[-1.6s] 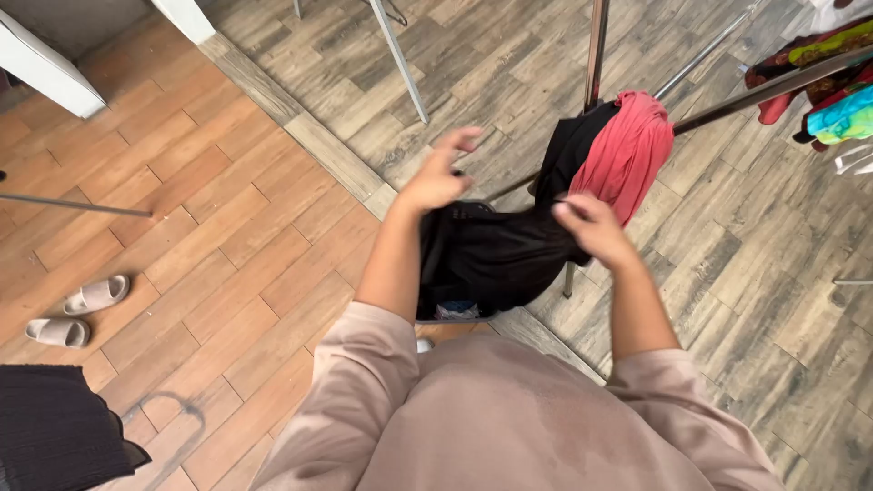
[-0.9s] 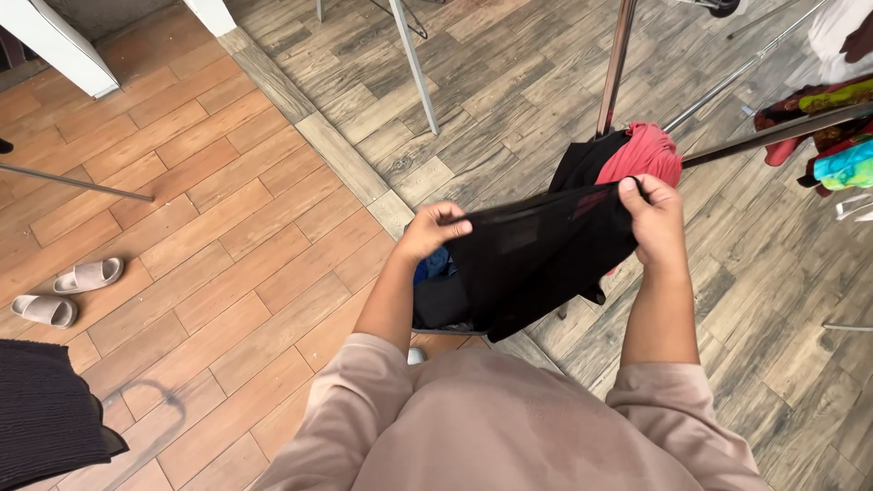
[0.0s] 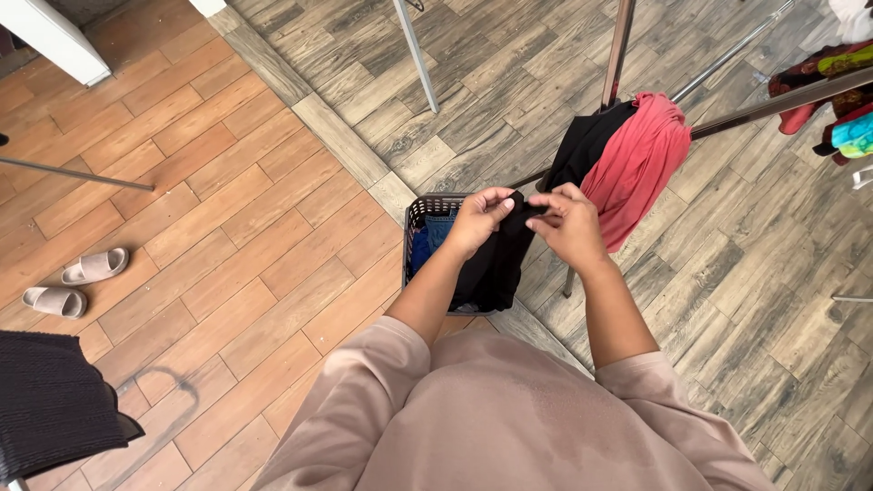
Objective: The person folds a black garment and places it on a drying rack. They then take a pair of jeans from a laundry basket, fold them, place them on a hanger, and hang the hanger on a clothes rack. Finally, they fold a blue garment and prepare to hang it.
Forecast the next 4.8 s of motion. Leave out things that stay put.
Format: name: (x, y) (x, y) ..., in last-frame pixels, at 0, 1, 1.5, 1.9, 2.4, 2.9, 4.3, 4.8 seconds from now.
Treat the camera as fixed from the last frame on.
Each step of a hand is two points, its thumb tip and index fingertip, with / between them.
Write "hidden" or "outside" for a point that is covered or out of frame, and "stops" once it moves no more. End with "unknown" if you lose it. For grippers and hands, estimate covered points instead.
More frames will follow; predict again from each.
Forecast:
sheer black garment: (498, 256) (460, 189) (456, 170) (438, 175) (484, 95) (461, 166) (469, 261) (421, 195)
left hand: (514, 201)/(516, 195) (406, 39)/(412, 23) (272, 11)/outside (312, 58)/(314, 45) outside (295, 29)/(296, 16) (509, 213)/(513, 205) (228, 52)/(225, 59)
right hand: (532, 223)/(532, 197) (537, 247)/(552, 203) (599, 194)/(615, 184) (574, 139)/(601, 166) outside/(770, 6) (679, 156)/(686, 118) (514, 195)/(524, 199) (575, 231)/(571, 221)

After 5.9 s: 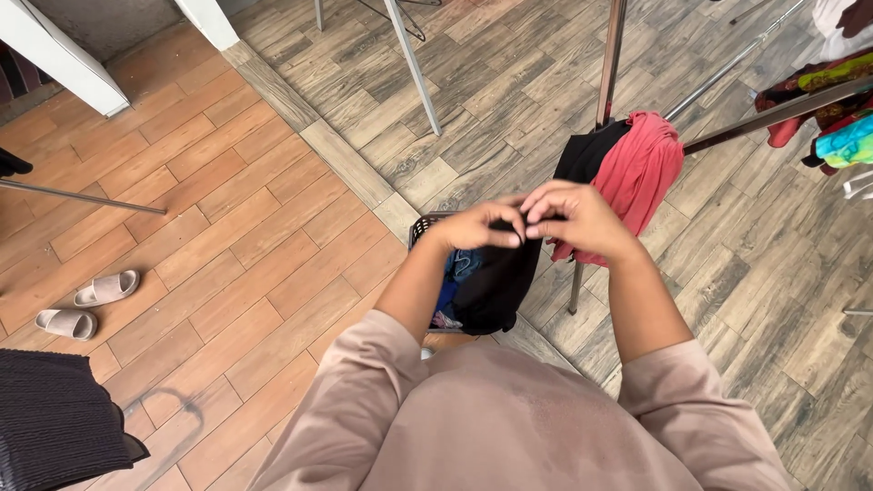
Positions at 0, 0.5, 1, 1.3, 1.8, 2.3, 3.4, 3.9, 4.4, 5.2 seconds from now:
sheer black garment: (498, 284) (511, 280) (508, 271) (505, 284) (502, 289) (526, 280) (849, 263) outside outside (862, 334)
left hand: (521, 245)/(527, 240) (519, 250)/(522, 242) (515, 234)/(516, 224) (529, 249)/(529, 241) (533, 240)/(532, 233) (571, 215)/(564, 206) (785, 85)/(837, 54) (860, 42)/outside (867, 49)/outside (825, 140)/(847, 141)
right hand: (527, 237)/(533, 221) (569, 225)/(571, 216) (562, 263)/(560, 242) (537, 240)/(541, 233) (539, 229)/(535, 230) (574, 206)/(579, 200) outside outside outside outside

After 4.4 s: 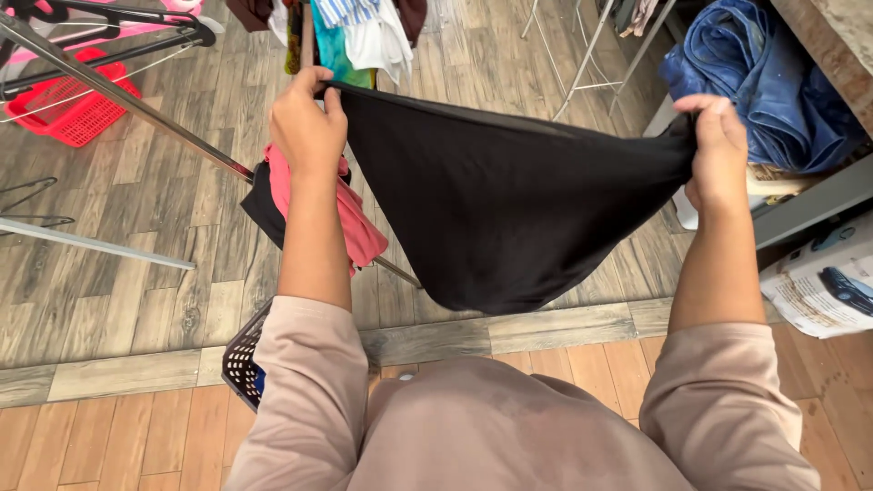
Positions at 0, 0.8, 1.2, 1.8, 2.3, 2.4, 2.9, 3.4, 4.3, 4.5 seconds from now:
sheer black garment: (505, 191) (513, 224) (529, 207) (534, 247) (538, 222) (549, 205) (565, 165) (582, 159) (561, 131) (559, 119)
left hand: (326, 95)/(327, 77) (377, 147)/(387, 139) (387, 131)/(389, 118) (572, 131)/(593, 126) (558, 187)/(544, 163) (550, 208)/(534, 178) (523, 88)/(537, 76) (533, 52)/(552, 29) (537, 69)/(525, 85) (534, 56)/(517, 67)
right hand: (717, 99)/(680, 107) (733, 145)/(732, 136) (757, 104)/(762, 105) (599, 136)/(582, 137) (601, 113)/(604, 113) (620, 99)/(625, 99) (696, 96)/(696, 92) (725, 80)/(721, 69) (620, 92)/(626, 87) (611, 71)/(627, 71)

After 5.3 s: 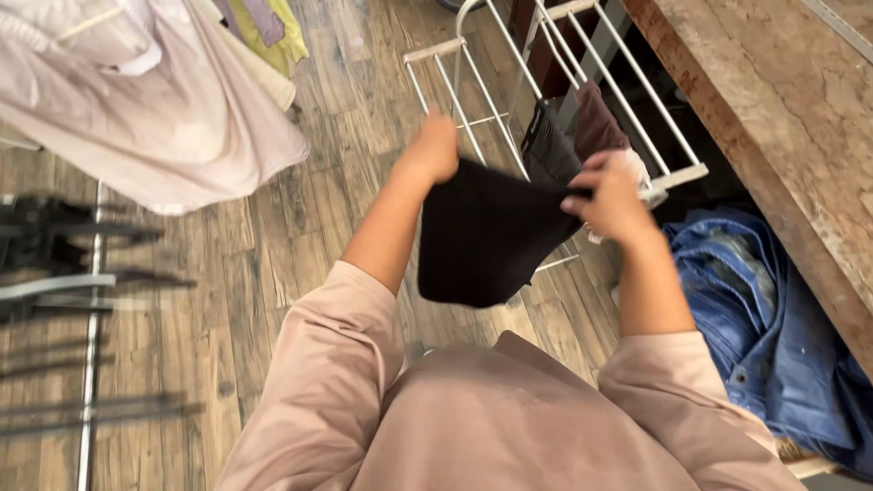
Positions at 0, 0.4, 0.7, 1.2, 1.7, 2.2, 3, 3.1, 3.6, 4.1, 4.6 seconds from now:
sheer black garment: (484, 232) (500, 128) (451, 83) (402, 61) (442, 132) (516, 126) (506, 218) (491, 236) (502, 219) (456, 200) (456, 200)
left hand: (447, 156)/(447, 152) (449, 32)/(471, 30) outside outside (428, 41)/(447, 33) (493, 41)/(513, 32) (505, 165)/(516, 159) (501, 187)/(508, 173) (499, 182)/(501, 179) (447, 230)/(450, 220) (275, 292)/(272, 280)
right hand: (572, 206)/(576, 190) (640, 66)/(644, 49) (569, 62)/(572, 41) (546, 66)/(544, 51) (526, 171)/(527, 157) (638, 146)/(641, 123) (553, 240)/(567, 229) (536, 247)/(553, 233) (527, 242)/(534, 237) (457, 255)/(459, 251) (296, 312)/(295, 309)

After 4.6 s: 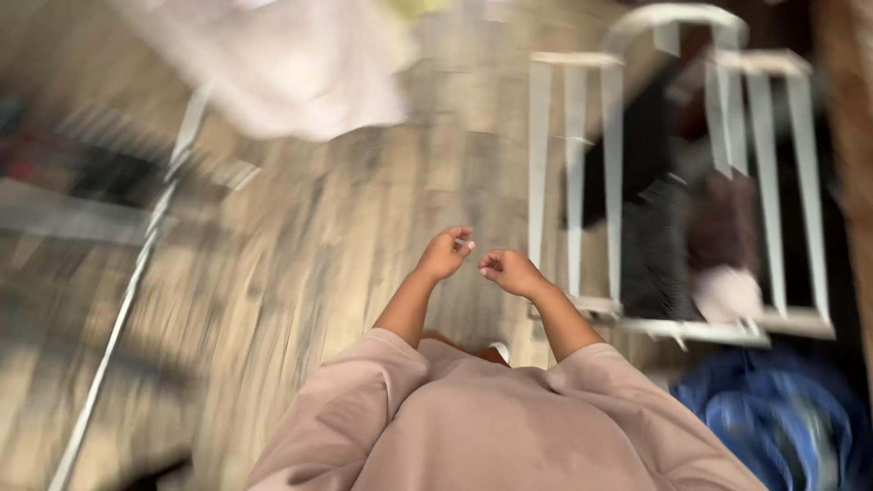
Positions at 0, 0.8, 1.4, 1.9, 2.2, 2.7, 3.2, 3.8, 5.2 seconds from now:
left hand: (471, 249)/(470, 236) outside outside outside outside outside outside outside outside
right hand: (484, 279)/(483, 275) outside outside outside outside outside outside outside outside

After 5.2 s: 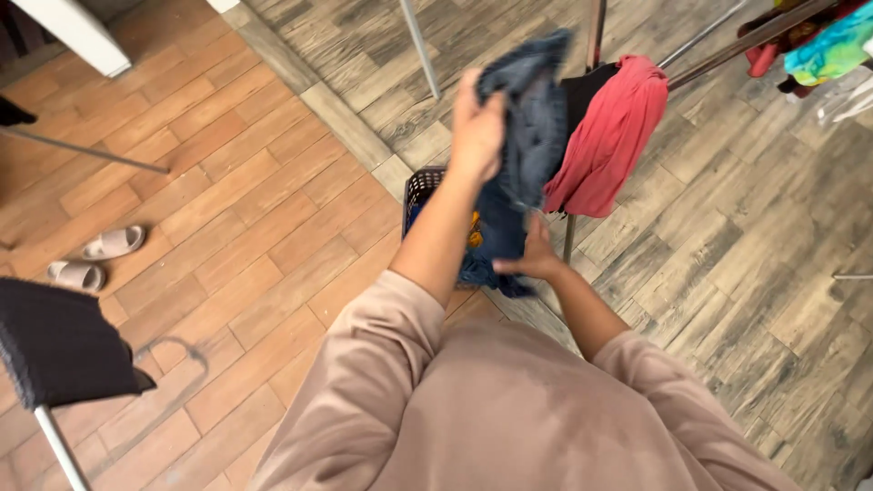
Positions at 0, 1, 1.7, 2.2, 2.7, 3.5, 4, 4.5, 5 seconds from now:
blue denim jeans: (518, 157) (479, 219) (529, 208) (753, 187) (782, 310) (759, 260) (745, 304) (636, 134) (487, 247)
left hand: (504, 94)/(497, 68) (450, 146)/(454, 159) (486, 277)/(471, 293) (602, 76)/(599, 16) (761, 181)/(769, 170) (651, 257)/(639, 248) (735, 56)/(741, 45) outside (497, 235)/(485, 173)
right hand: (495, 267)/(532, 206) (500, 286)/(519, 226) (565, 140)/(584, 117) outside outside (750, 382)/(746, 374) outside (765, 98)/(836, 31) (526, 207)/(533, 197)

